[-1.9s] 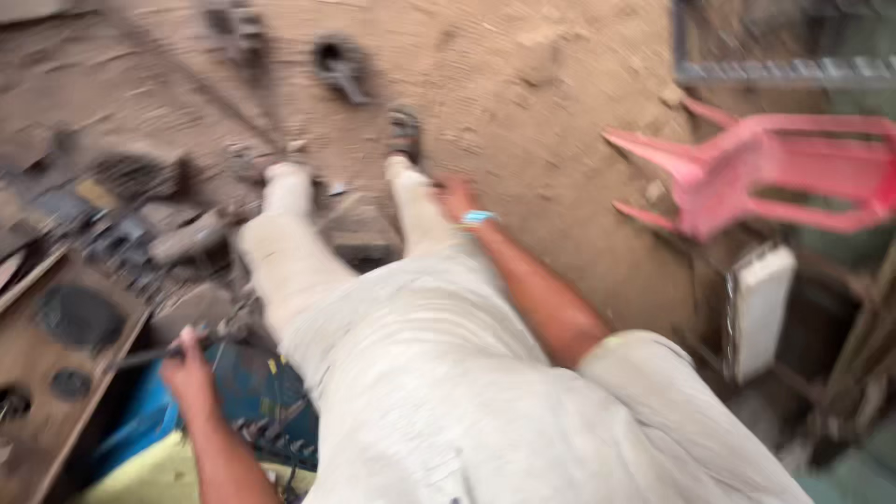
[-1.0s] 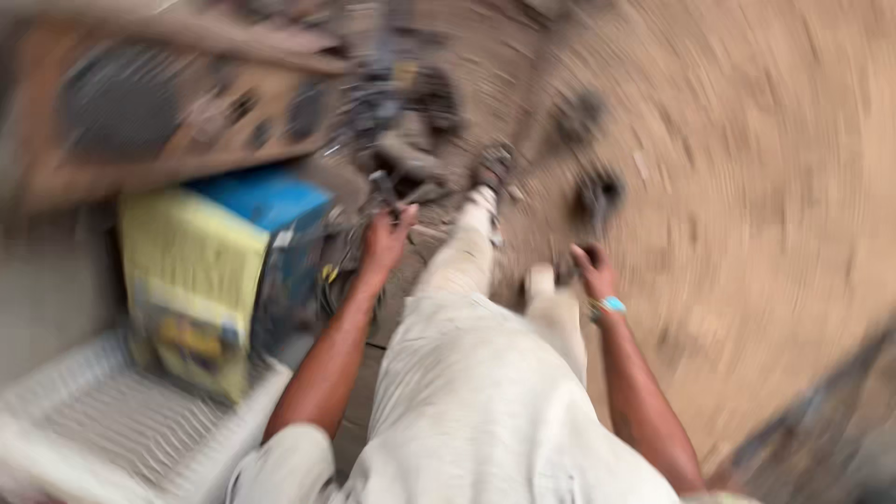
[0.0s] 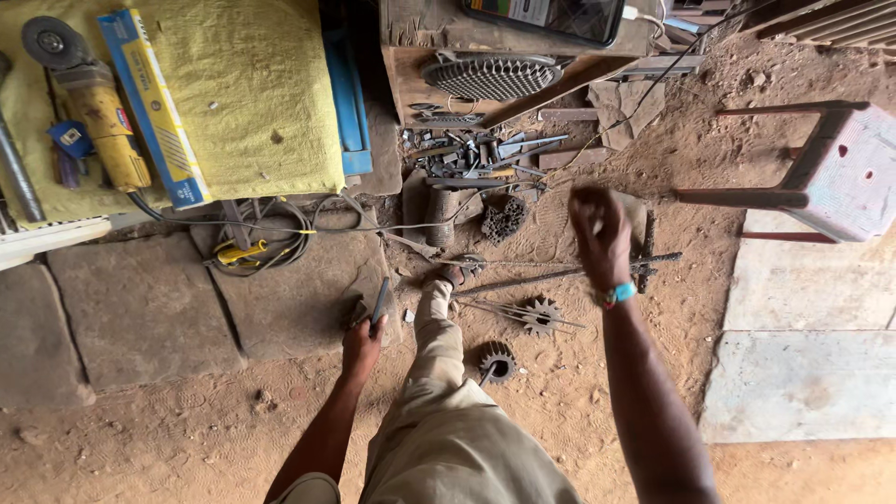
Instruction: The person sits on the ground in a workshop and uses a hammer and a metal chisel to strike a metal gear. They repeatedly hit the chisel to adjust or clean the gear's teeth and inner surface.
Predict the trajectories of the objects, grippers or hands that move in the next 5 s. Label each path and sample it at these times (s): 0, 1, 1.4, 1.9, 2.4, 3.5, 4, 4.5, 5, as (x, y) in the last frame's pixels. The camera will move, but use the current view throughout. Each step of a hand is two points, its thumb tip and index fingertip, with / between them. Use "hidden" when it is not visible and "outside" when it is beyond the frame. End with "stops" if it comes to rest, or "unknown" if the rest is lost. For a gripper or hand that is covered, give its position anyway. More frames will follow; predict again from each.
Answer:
flat metal bar (chisel): (378, 305) (367, 311) (382, 302) (433, 289) (460, 330) hidden hidden (514, 412) (552, 413)
left hand: (388, 315)/(379, 325) (378, 317)/(366, 328) (391, 312)/(381, 321) (442, 300)/(427, 301) (466, 343)/(451, 344) unknown
right hand: (578, 199)/(577, 193) (550, 368)/(553, 369) (558, 363)/(556, 362) (537, 411)/(532, 408) (454, 451)/(446, 448) unknown

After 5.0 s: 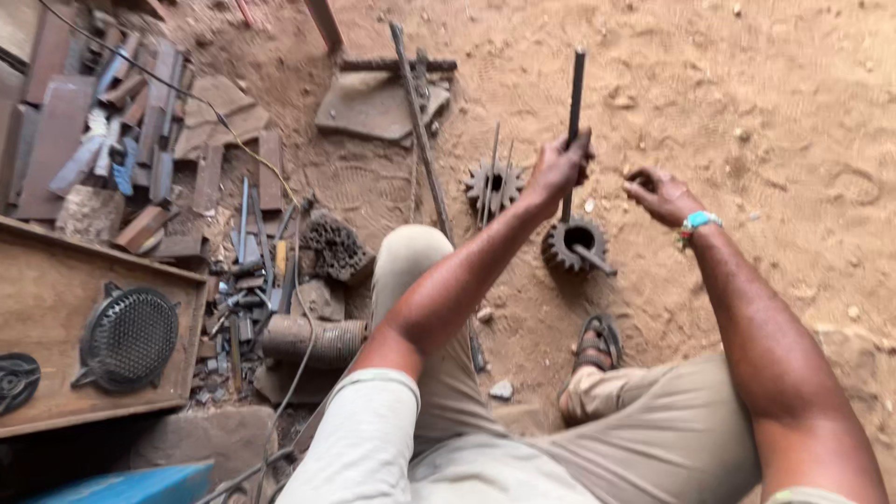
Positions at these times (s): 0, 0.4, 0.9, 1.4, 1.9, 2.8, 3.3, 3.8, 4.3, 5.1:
flat metal bar (chisel): (573, 133) (564, 128) (538, 133) (530, 162) (544, 279) stops
small metal hammer: (592, 259) (592, 259) (592, 259) (590, 263) (594, 265) (590, 260) (597, 260) (574, 290) (572, 278) (577, 280)
left hand: (587, 120)/(592, 149) (576, 113)/(588, 145) (553, 120)/(561, 146) (550, 155)/(538, 166) (549, 289)/(549, 292) (541, 282)/(541, 296) (547, 281)/(538, 294) (534, 295)/(534, 300) (534, 293)/(538, 305) (534, 291)/(531, 299)
right hand: (617, 179)/(621, 173) (615, 202)/(623, 196) (579, 256)/(572, 263) (599, 246)/(592, 243) (613, 287)/(596, 288) (599, 258)/(589, 261) (611, 275)/(609, 277) (559, 325)/(554, 322) (561, 288)/(554, 298) (567, 278)/(562, 293)

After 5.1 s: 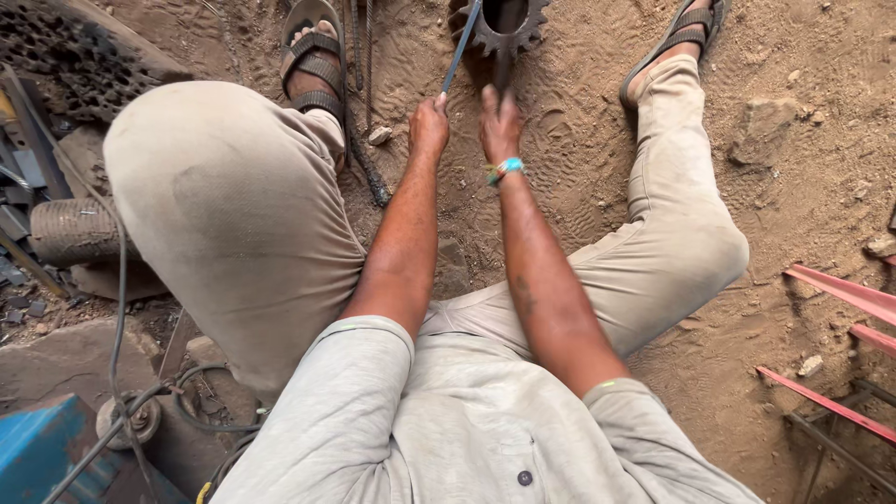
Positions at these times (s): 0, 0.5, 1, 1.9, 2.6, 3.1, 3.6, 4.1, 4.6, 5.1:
small metal hammer: (503, 67) (626, 29) (540, 70) (518, 110) (508, 113) (503, 121) (519, 112) (580, 55) (500, 71) (566, 52)
left hand: (444, 83)/(440, 93) (446, 87)/(448, 96) (448, 90)/(447, 94) (454, 76)/(449, 87) (451, 76)/(447, 83) (450, 80)/(453, 90) (456, 77)/(459, 91) (451, 76)/(445, 96) stops
right hand: (489, 66)/(482, 87) (589, 61)/(565, 58) (528, 85)/(512, 115) (504, 99)/(490, 130) (492, 105)/(474, 126) (489, 113)/(478, 124) (520, 90)/(496, 108) (568, 65)/(554, 78) (479, 80)/(484, 105) (548, 55)/(529, 65)

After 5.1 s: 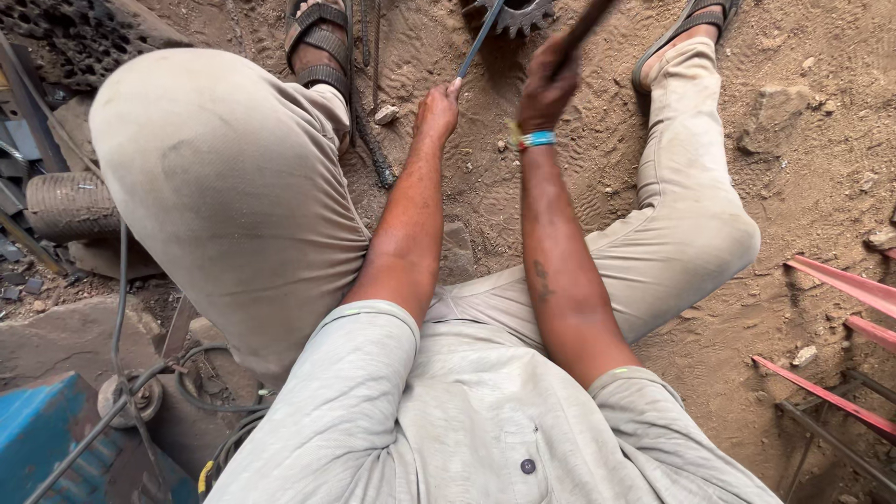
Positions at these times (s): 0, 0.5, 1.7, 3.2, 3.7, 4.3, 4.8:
small metal hammer: (581, 28) (625, 24) (532, 46) (516, 51) (622, 36) (506, 45) (502, 57)
right hand: (563, 30)/(542, 41) (616, 16)/(587, 24) (519, 48)/(509, 80) (511, 57)/(500, 96) (606, 37)/(580, 37) (501, 49)/(501, 66) (495, 60)/(510, 72)

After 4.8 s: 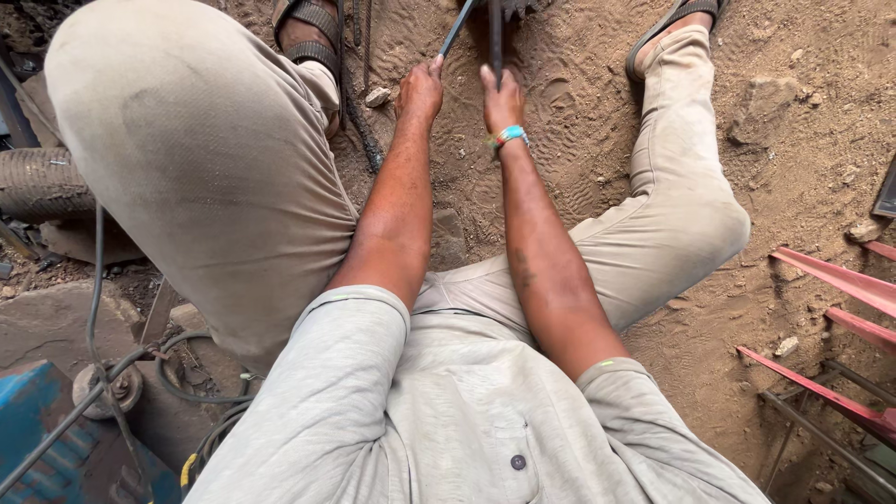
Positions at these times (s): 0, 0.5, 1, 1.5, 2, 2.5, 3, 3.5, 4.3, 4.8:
small metal hammer: (496, 39) (581, 15) (514, 21) (495, 41) (558, 21) (522, 40) (501, 39) (551, 27) (543, 33) (514, 51)
right hand: (489, 42)/(503, 56) (568, 11)/(545, 16) (509, 28)/(500, 59) (491, 46)/(503, 52) (540, 6)/(543, 4) (503, 37)/(509, 54) (501, 42)/(510, 44) (547, 21)/(523, 44) (541, 25)/(517, 52) (497, 55)/(485, 84)

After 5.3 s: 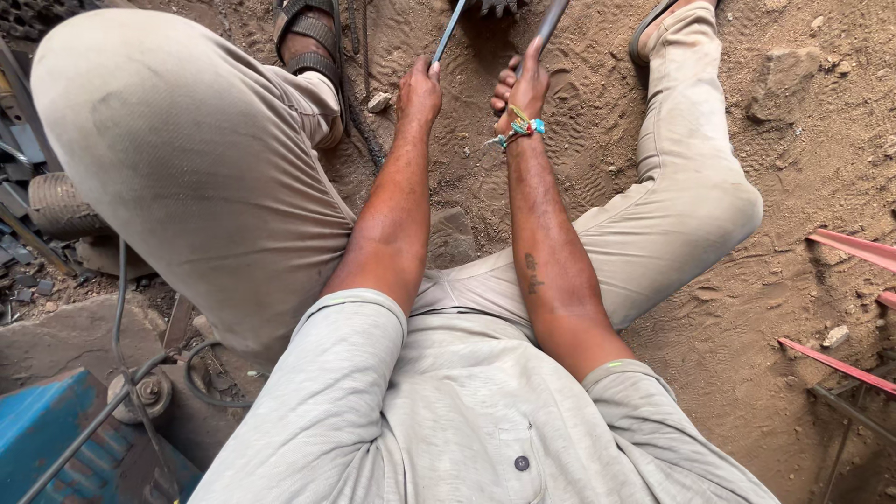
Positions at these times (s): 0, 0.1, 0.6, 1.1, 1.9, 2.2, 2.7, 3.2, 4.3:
small metal hammer: (550, 22) (553, 15) (498, 45) (566, 14) (540, 26) (497, 40) (511, 37) (537, 22) (508, 30)
left hand: (439, 53)/(438, 48) (438, 57)/(437, 51) (441, 56)/(442, 61) (441, 56)/(437, 62) (437, 54)/(436, 66) (439, 52)/(440, 68) (438, 54)/(434, 67) (439, 55)/(435, 68) (437, 46)/(432, 52)
right hand: (544, 28)/(513, 57) (554, 14)/(519, 43) (490, 41)/(485, 74) (562, 10)/(530, 35) (529, 16)/(515, 23) (484, 46)/(485, 80) (500, 28)/(494, 48) (531, 10)/(513, 25) (503, 29)/(494, 63)

